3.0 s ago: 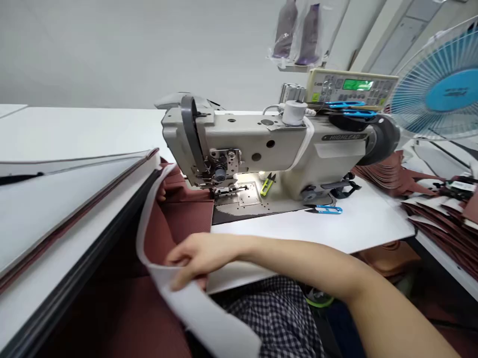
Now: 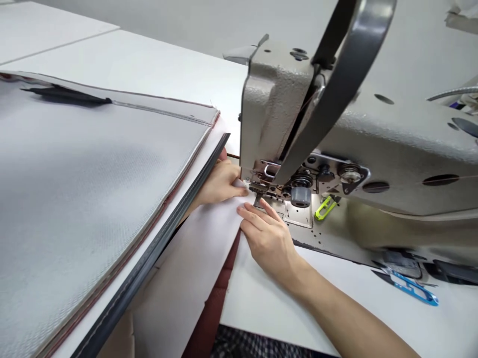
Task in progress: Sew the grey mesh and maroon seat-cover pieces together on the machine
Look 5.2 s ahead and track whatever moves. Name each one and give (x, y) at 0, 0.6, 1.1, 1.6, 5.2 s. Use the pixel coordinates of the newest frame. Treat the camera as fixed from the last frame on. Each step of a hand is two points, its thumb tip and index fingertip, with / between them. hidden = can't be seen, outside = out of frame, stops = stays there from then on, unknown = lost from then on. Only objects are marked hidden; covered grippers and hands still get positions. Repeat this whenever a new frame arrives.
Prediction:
grey mesh and maroon seat cover: (105, 199) (95, 210) (94, 206) (102, 211) (10, 206)
right hand: (249, 223)/(239, 230) (249, 223)/(241, 228) (227, 261)/(227, 260) (226, 275)/(223, 271) (97, 319)/(121, 277)

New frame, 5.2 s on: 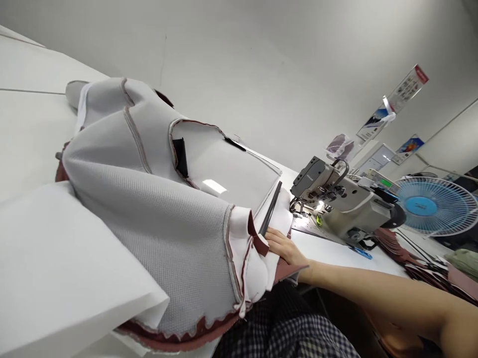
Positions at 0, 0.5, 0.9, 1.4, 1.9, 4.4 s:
grey mesh and maroon seat cover: (176, 204) (196, 208) (112, 195) (112, 195) (112, 195) hidden
bunch of black straps: hidden hidden (384, 322) (387, 259) (360, 242) (343, 215)
right hand: (267, 271)/(257, 254) (268, 269)/(260, 248) outside/(343, 317) (369, 245)/(358, 239) (352, 231)/(346, 217) (370, 251)/(369, 235)

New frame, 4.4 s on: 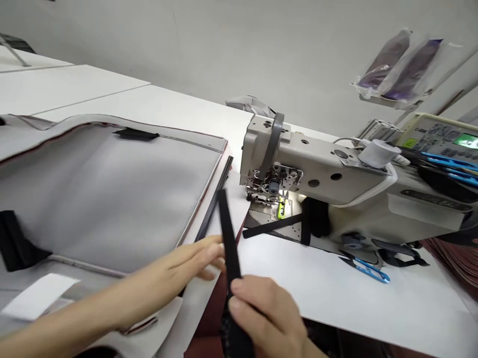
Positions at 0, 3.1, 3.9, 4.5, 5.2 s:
grey mesh and maroon seat cover: hidden (141, 213) (163, 199) (156, 201) (172, 191)
black strap: (230, 249) (241, 187) (241, 187) (241, 187) hidden
black strap: (273, 226) (273, 226) (282, 276) (305, 235) (305, 235)
right hand: (252, 320)/(237, 302) (232, 269)/(225, 251) (282, 241)/(268, 226) (263, 269)/(254, 251) (217, 274)/(214, 263)

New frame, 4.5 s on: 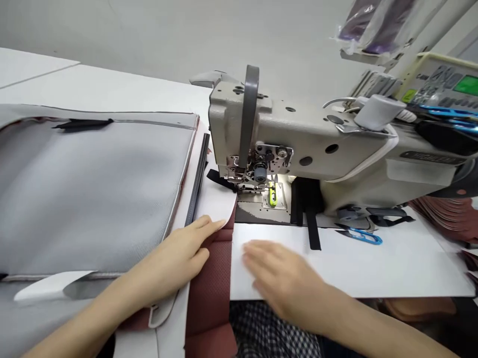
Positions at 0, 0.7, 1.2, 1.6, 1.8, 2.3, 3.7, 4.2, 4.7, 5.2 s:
grey mesh and maroon seat cover: (105, 219) (127, 201) (136, 186) (137, 181) (128, 187) (118, 200) (117, 190) (128, 188) (141, 164) (181, 168)
left hand: (200, 248)/(226, 224) (208, 238)/(229, 227) (219, 218)/(229, 220) (218, 213)/(234, 206) (211, 209)/(223, 207) (220, 217)/(237, 207) (223, 209)/(226, 210) (219, 231)/(234, 224) (223, 210)/(221, 214) (252, 227)/(257, 230)
right hand: (262, 268)/(249, 250) (210, 284)/(205, 272) (216, 258)/(209, 247) (216, 250)/(209, 239) (225, 212)/(224, 215) (230, 234)/(223, 217) (231, 237)/(223, 220) (222, 276)/(218, 270) (220, 250)/(211, 237) (239, 295)/(235, 299)

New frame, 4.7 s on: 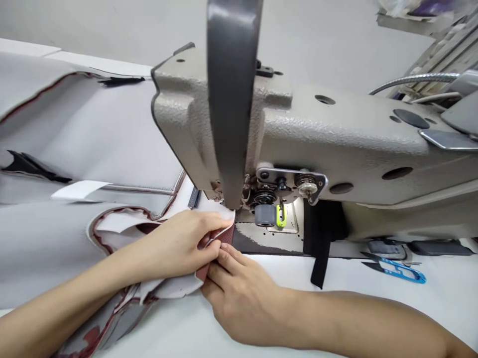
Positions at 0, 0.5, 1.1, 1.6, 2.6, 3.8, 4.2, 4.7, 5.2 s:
grey mesh and maroon seat cover: (93, 184) (141, 199) outside outside (52, 187) (39, 166) (43, 170) (57, 178) (50, 163)
black strap: (320, 265) (320, 265) (262, 336) outside (217, 267) (221, 203) (221, 206) (218, 207) (223, 200)
left hand: (215, 241)/(214, 247) (255, 288)/(262, 282) (267, 308)/(267, 283) outside/(274, 354) (210, 270)/(214, 275) (225, 202)/(228, 200) (212, 238)/(226, 236) (213, 240)/(224, 239) (220, 211)/(228, 215)
right hand: (211, 299)/(199, 278) outside outside outside (231, 278)/(225, 271) (231, 251)/(224, 236) (236, 246)/(225, 242) (245, 241)/(225, 245) (246, 230)/(231, 225)

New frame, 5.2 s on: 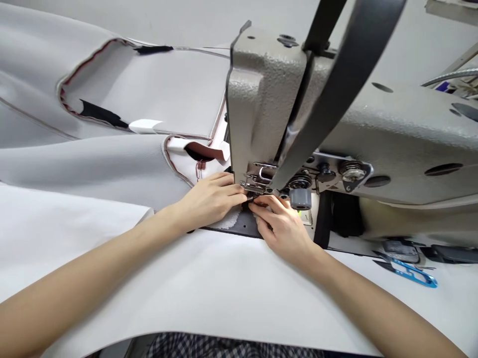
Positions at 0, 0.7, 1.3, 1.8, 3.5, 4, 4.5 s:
grey mesh and maroon seat cover: (116, 129) (101, 117) (57, 117) outside hidden hidden outside
black strap: (240, 186) (242, 190) (229, 174) (229, 174) hidden hidden hidden
left hand: (239, 196)/(246, 200) (238, 197)/(244, 203) (165, 131)/(154, 116) (58, 230)/(85, 208) outside unknown
right hand: (262, 216)/(248, 210) (264, 218)/(249, 212) (264, 221)/(249, 215) (221, 284)/(209, 260) (239, 317)/(255, 304) (156, 304)/(156, 255) (187, 257)/(188, 254)

